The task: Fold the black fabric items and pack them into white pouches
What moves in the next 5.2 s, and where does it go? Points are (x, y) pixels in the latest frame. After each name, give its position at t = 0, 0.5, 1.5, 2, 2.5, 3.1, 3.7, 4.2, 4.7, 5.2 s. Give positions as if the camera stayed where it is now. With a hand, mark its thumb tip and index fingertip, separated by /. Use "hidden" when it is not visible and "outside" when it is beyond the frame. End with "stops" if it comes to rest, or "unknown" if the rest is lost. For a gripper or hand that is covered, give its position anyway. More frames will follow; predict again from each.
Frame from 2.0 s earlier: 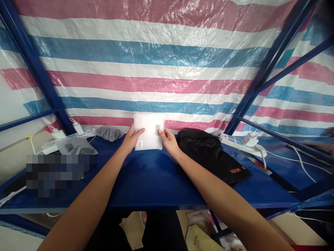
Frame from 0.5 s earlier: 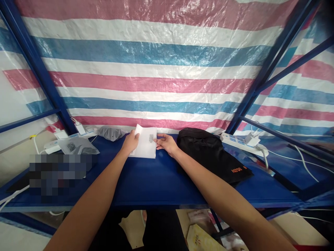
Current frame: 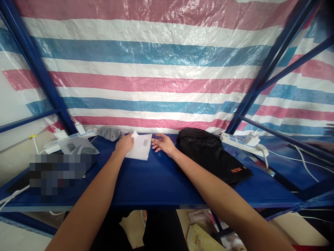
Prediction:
frosted white pouch: (110, 133) (108, 132) (158, 131) (157, 138) (157, 134) (160, 137) (162, 135) (152, 128) (142, 125) (140, 128)
black fabric item: (110, 134) (108, 132) (157, 133) (158, 139) (157, 136) (162, 139) (162, 136) (161, 128) (176, 122) (160, 135)
left hand: (134, 138)/(133, 138) (130, 136)/(130, 138) (151, 133)/(152, 132) (156, 137)/(160, 134) (146, 128)/(149, 127) (155, 143)/(159, 125) (149, 128)/(155, 129) (140, 125)/(142, 134) (130, 123)/(137, 127) (142, 126)/(140, 126)
right hand: (151, 139)/(154, 136) (152, 138)/(154, 136) (161, 132)/(166, 126) (159, 136)/(155, 135) (171, 130)/(168, 127) (161, 145)/(158, 134) (160, 138)/(160, 133) (164, 129)/(163, 128) (181, 119)/(171, 120) (164, 129)/(161, 131)

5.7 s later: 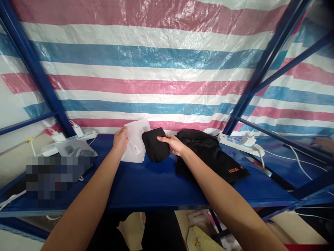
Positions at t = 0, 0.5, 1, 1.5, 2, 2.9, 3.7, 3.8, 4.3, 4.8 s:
frosted white pouch: (136, 137) (134, 139) (133, 146) (134, 148) (135, 149) (140, 149) stops
black fabric item: (156, 145) (154, 146) (163, 137) (163, 138) (163, 138) (153, 132) (178, 137) (190, 145) (197, 156) (202, 151)
left hand: (129, 127)/(128, 126) (134, 130)/(131, 128) (134, 141)/(124, 132) (135, 145)/(128, 137) (140, 147)/(133, 139) (144, 131)/(146, 130) (166, 146)/(167, 144) (184, 161)/(184, 159) (175, 151)/(177, 156) (125, 127)/(127, 129)
right hand: (158, 137)/(156, 138) (157, 139)/(155, 139) (166, 131)/(164, 134) (166, 132)/(163, 135) (167, 132)/(163, 135) (162, 131)/(164, 131) (189, 112)/(195, 107) (189, 116)/(193, 111) (178, 144)/(179, 133) (213, 138)/(208, 132)

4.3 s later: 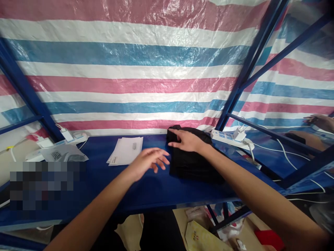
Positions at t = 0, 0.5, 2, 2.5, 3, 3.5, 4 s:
stack of white pouches: (125, 152) (125, 152) (127, 142) (128, 139) (127, 140) stops
frosted white pouch: (126, 151) (126, 151) (128, 141) (129, 138) (129, 139) (126, 141) (127, 141)
black fabric item: (189, 153) (194, 148) stops
left hand: (165, 151)/(168, 156) (116, 128)/(118, 130) (128, 137)/(129, 133) (131, 136)/(131, 133) stops
right hand: (171, 143)/(171, 131) (205, 135)/(200, 129) (139, 137)/(139, 137) (141, 134)/(143, 132) (142, 134)/(145, 132) (145, 133)/(146, 133) (150, 131)/(147, 136)

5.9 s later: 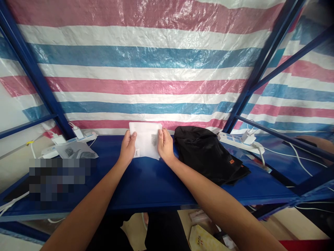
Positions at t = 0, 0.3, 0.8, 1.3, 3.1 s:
stack of white pouches: (146, 140) (146, 140) (136, 142) (138, 145) (115, 148)
frosted white pouch: (146, 140) (146, 140) (136, 142) (138, 144) (117, 148)
frosted white pouch: (76, 151) (76, 151) (76, 151) (76, 151) (92, 137)
black fabric item: (79, 153) (79, 153) (79, 153) (79, 153) (91, 139)
right hand: (161, 132)/(159, 137) (162, 130)/(161, 138) (145, 141)/(149, 147) (148, 141)/(150, 147) (148, 138)/(148, 145)

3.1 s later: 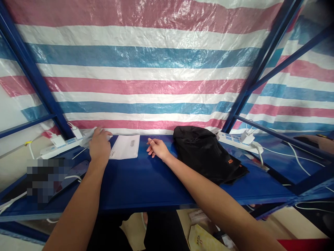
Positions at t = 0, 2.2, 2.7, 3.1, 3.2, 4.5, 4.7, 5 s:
frosted white pouch: (90, 137) (150, 136) (148, 142) (147, 138) (148, 139) (137, 136) (136, 135) (128, 137)
black fabric item: (89, 139) (149, 138) (147, 143) (147, 140) (148, 140) (155, 127) (164, 121) (146, 142)
left hand: (106, 142)/(113, 136) (139, 136)/(141, 133) (143, 140)/(148, 137) (137, 135)/(138, 131) (146, 142)/(140, 130) unknown
right hand: (147, 138)/(147, 145) (158, 132)/(166, 125) (148, 139)/(143, 137) (163, 132)/(160, 133) (161, 133)/(159, 133) (159, 128)/(158, 126) (170, 123)/(166, 122) (153, 133)/(150, 135)

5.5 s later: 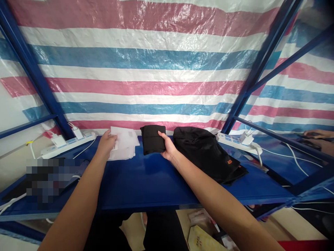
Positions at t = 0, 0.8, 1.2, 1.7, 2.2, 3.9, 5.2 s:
frosted white pouch: (124, 142) (118, 147) stops
black fabric item: (153, 139) (146, 134) (145, 137) (167, 141) (194, 150) (202, 152) (202, 152)
left hand: (119, 137)/(115, 131) (144, 139)/(144, 136) (141, 136)/(141, 134) (151, 145)/(154, 141) (187, 165)/(182, 176) (145, 138)/(145, 137) (136, 145)/(135, 142)
right hand: (157, 132)/(153, 135) (162, 127)/(156, 129) (150, 138)/(154, 129) (176, 116)/(178, 113) (175, 126)/(175, 122) (200, 147)/(198, 141) (151, 150)/(151, 145)

